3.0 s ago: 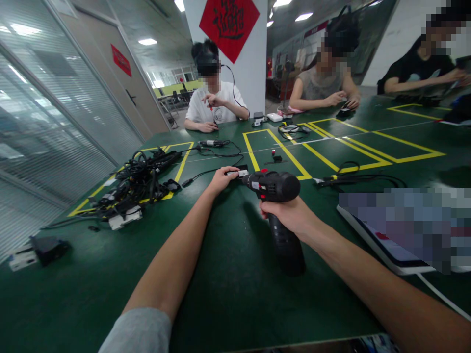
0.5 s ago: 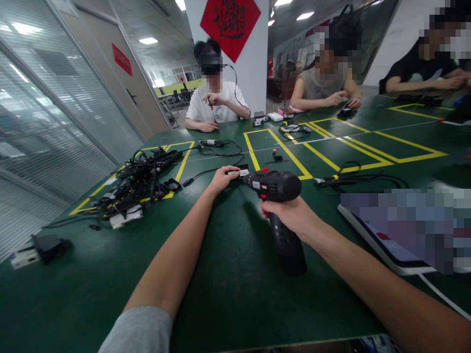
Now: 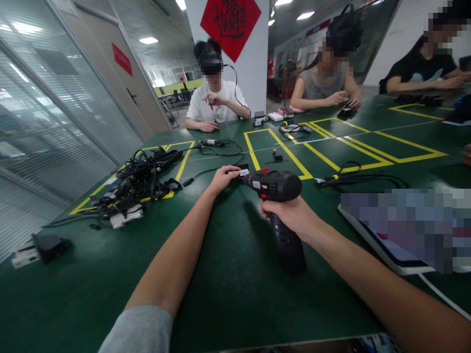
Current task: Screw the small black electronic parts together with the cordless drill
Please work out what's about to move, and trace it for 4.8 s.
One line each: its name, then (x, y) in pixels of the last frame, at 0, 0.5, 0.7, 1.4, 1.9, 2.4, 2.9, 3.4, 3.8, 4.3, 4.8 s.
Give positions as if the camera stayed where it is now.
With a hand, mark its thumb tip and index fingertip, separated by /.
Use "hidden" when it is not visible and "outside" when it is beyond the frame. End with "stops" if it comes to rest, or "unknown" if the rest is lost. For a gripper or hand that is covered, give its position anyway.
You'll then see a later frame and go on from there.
black cordless drill: (280, 202) (279, 202) (280, 202) (280, 202) (280, 202) (280, 202) (280, 201) (277, 207) (256, 224) (257, 233) (265, 240)
left hand: (239, 173)/(240, 170) (239, 172)/(240, 170) (239, 173)/(240, 170) (239, 173)/(240, 171) (240, 175)/(240, 170) (240, 175)/(240, 170) (240, 175)/(240, 171) (239, 176)/(240, 170) (243, 184)/(241, 167) (242, 179)/(242, 169) (246, 179)/(250, 167)
right hand: (261, 207)/(262, 208) (262, 207)/(263, 210) (262, 208)/(263, 209) (261, 208)/(262, 208) (261, 208)/(262, 208) (262, 208)/(262, 209) (262, 208)/(264, 210) (259, 213)/(257, 205) (256, 239)/(255, 201) (247, 251)/(259, 204) unknown

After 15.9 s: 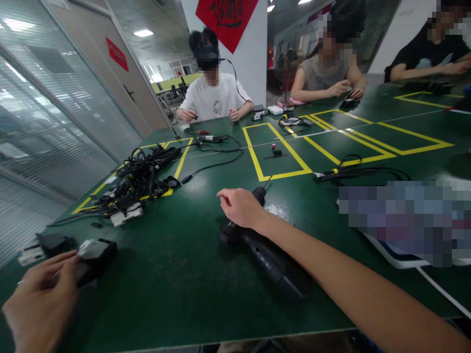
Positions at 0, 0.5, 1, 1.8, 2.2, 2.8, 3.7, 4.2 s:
black cordless drill: (256, 245) (256, 245) (256, 245) (248, 224) (292, 189) (298, 189) (290, 196) (291, 195)
right hand: (222, 199)/(216, 198) (222, 199)/(217, 200) (221, 199)/(216, 198) (248, 245)/(249, 207) (273, 182)/(272, 167) (280, 186)/(277, 188) (269, 194)/(267, 198) (269, 200)/(269, 201)

